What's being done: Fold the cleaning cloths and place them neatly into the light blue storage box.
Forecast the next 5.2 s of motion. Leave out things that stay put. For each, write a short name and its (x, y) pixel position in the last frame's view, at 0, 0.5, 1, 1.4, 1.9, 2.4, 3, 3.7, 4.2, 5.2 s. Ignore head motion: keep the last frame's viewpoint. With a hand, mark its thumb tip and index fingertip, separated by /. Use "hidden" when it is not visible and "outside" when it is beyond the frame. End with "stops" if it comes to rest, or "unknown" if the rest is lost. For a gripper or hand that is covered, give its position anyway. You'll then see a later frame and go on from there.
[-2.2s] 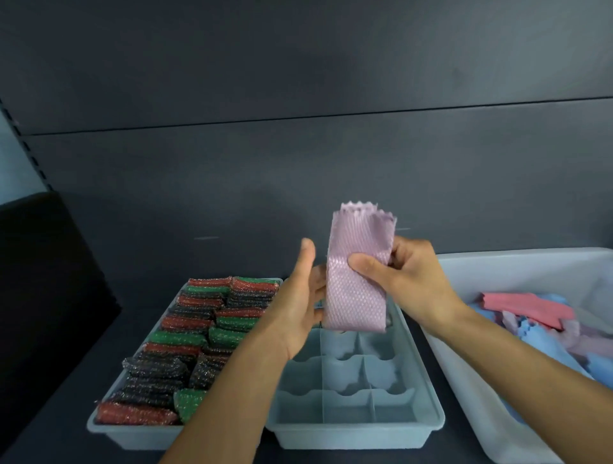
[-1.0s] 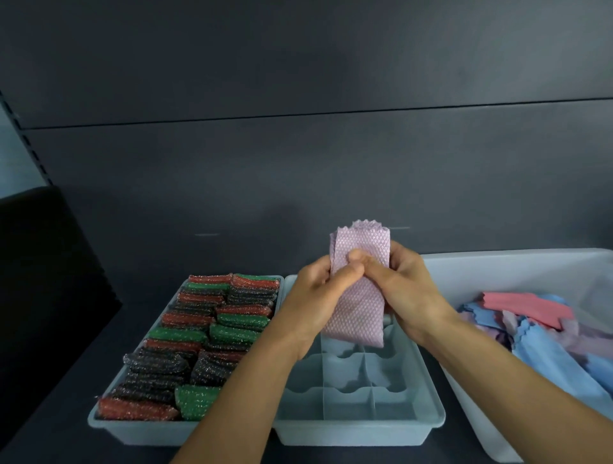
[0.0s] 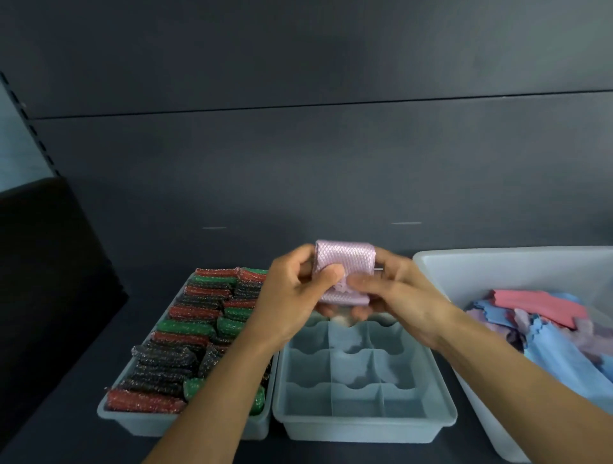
lilac cleaning cloth: (345, 272) (312, 303) (307, 333) (306, 341) (315, 342) stops
blue cleaning cloth: (565, 362) (565, 362) (565, 362) (565, 362) (563, 381) (494, 334) (403, 243) (378, 259) (426, 300) (385, 263)
left hand: (339, 269)/(340, 259) (304, 301)/(305, 294) (300, 326)/(309, 302) (302, 322)/(310, 297) (461, 318)/(464, 300) (520, 275)/(491, 242) (436, 153)/(417, 176) (376, 222)/(384, 206) (407, 256)/(403, 246) (369, 194)/(368, 198)
right hand: (344, 273)/(334, 260) (317, 293)/(313, 292) (312, 339)/(312, 327) (308, 339)/(309, 336) (520, 345)/(502, 348) (502, 257)/(505, 255) (450, 183)/(467, 182) (449, 159)/(440, 161) (407, 196)/(410, 200) (431, 197)/(439, 214)

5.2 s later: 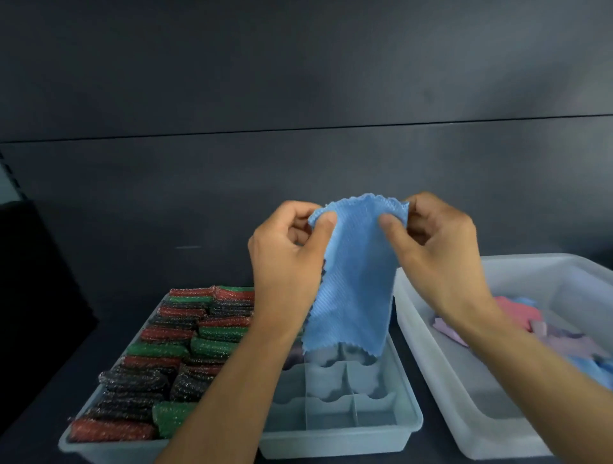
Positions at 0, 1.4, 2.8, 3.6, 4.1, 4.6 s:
blue cleaning cloth: (352, 276) (331, 292) (330, 294) (319, 344) (318, 355) (320, 353)
left hand: (330, 212)/(329, 216) (312, 243)/(332, 263) (318, 292)/(321, 279) (298, 344)/(304, 333) (293, 346)/(295, 343) (293, 354)/(292, 350)
right hand: (386, 214)/(394, 228) (367, 319)/(344, 309) (330, 293)/(326, 284) (329, 345)/(325, 337) stops

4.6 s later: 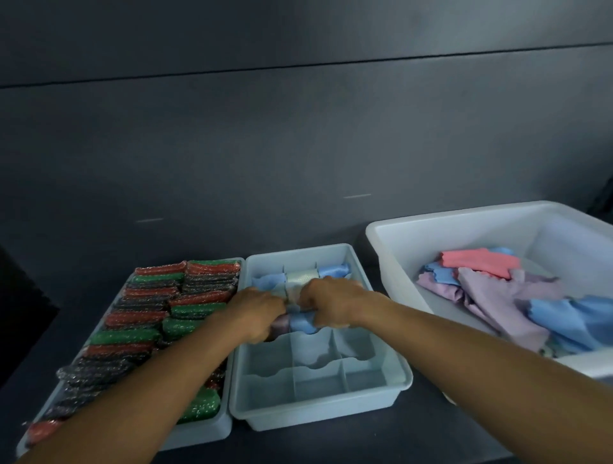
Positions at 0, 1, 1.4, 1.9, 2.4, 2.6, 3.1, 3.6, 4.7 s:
blue cleaning cloth: (442, 274) (423, 216) (403, 192) (327, 212) (324, 185) (318, 213) (326, 207) (311, 206) (306, 243)
left hand: (274, 324)/(273, 321) (422, 198)/(387, 166) (355, 143)/(355, 150) (320, 110)/(324, 130) (266, 127)/(293, 147) (340, 211)/(340, 232) (333, 211)/(316, 256) (314, 206)/(314, 243) (301, 230)/(304, 227)
right hand: (309, 316)/(304, 307) (431, 164)/(436, 173) (411, 100)/(434, 105) (344, 113)/(353, 127) (327, 104)/(316, 111) (327, 107)/(297, 118) (319, 114)/(308, 125) (309, 118)/(293, 136) (315, 226)/(308, 229)

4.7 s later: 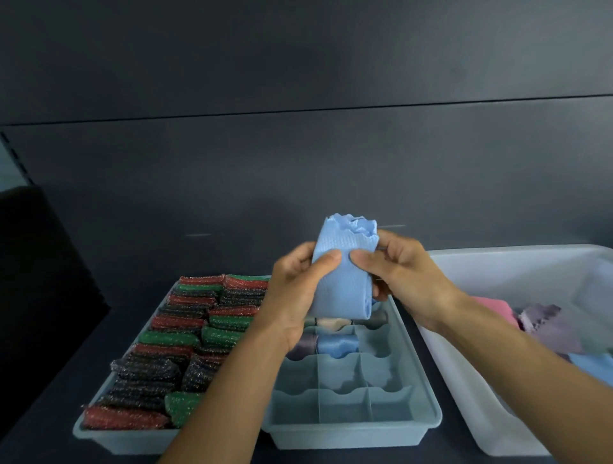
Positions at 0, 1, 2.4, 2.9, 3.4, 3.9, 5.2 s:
blue cleaning cloth: (345, 268) (368, 276) (389, 341) (384, 342) stops
pink cleaning cloth: (496, 309) (496, 309) (459, 326) (450, 233) (363, 255) (355, 254) (358, 278)
left hand: (340, 255)/(342, 252) (347, 276)/(354, 269) (382, 329)/(377, 323) (413, 236)/(410, 228) (367, 175)/(374, 176) (319, 194)/(327, 190) (344, 207)/(355, 195)
right hand: (353, 252)/(346, 255) (375, 273)/(371, 266) (450, 320)/(447, 312) (443, 207)/(435, 213) (417, 173)/(379, 197) (371, 226)/(369, 233) (354, 226)/(354, 219)

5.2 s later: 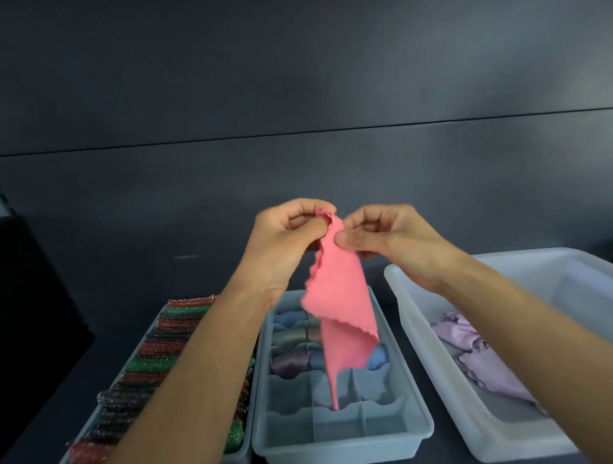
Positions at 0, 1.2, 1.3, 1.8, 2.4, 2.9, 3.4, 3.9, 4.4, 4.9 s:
pink cleaning cloth: (338, 297) (345, 283) (349, 281) (341, 287) (339, 275) (331, 292) (334, 303) (342, 286) (308, 304) (280, 337)
left hand: (326, 225)/(336, 213) (333, 218)/(332, 225) (337, 216)/(340, 220) (350, 213)/(337, 208) (334, 217)/(339, 218) (308, 256)/(342, 267) (325, 269)/(339, 270) (330, 280)/(329, 270) (306, 298)/(305, 284) (275, 327)/(277, 326)
right hand: (336, 243)/(337, 236) (346, 226)/(361, 231) (341, 224)/(345, 228) (348, 242)/(332, 234) (331, 223)/(327, 203) (336, 281)/(331, 272) (352, 298)/(327, 286) (345, 272)/(336, 259) (336, 270)/(321, 261) (303, 318)/(283, 320)

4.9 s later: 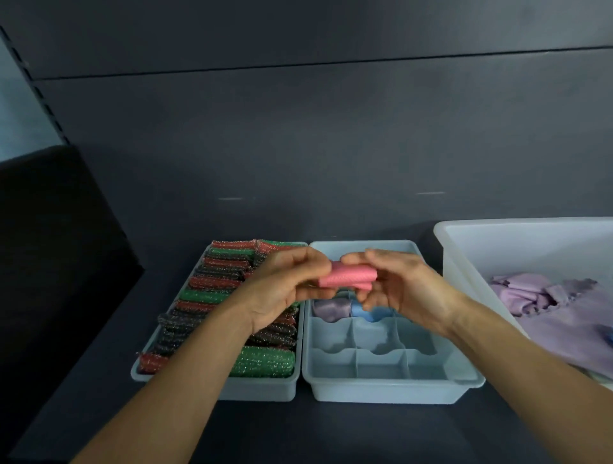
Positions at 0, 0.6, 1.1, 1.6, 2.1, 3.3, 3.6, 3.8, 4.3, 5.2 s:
pink cleaning cloth: (348, 276) (331, 335) (343, 335) stops
lilac cleaning cloth: (571, 325) (571, 325) (571, 325) (609, 342) (593, 269) (439, 206) (445, 228) (454, 224) (440, 200) (422, 206)
left hand: (332, 269)/(333, 269) (333, 333)/(339, 315) (339, 292)/(348, 275) (484, 294)/(491, 278) (508, 258)/(507, 228) (382, 158)/(377, 152) (376, 169)/(374, 168) (400, 153)/(392, 158) (403, 172)/(405, 145) (383, 207)/(386, 237)
right hand: (361, 263)/(339, 263) (336, 338)/(336, 328) (345, 319)/(340, 322) (525, 336)/(541, 323) (557, 249)/(547, 251) (457, 153)/(443, 159) (447, 152)/(488, 192) (434, 141)/(472, 187) (409, 143)/(404, 156) (419, 126)/(399, 119)

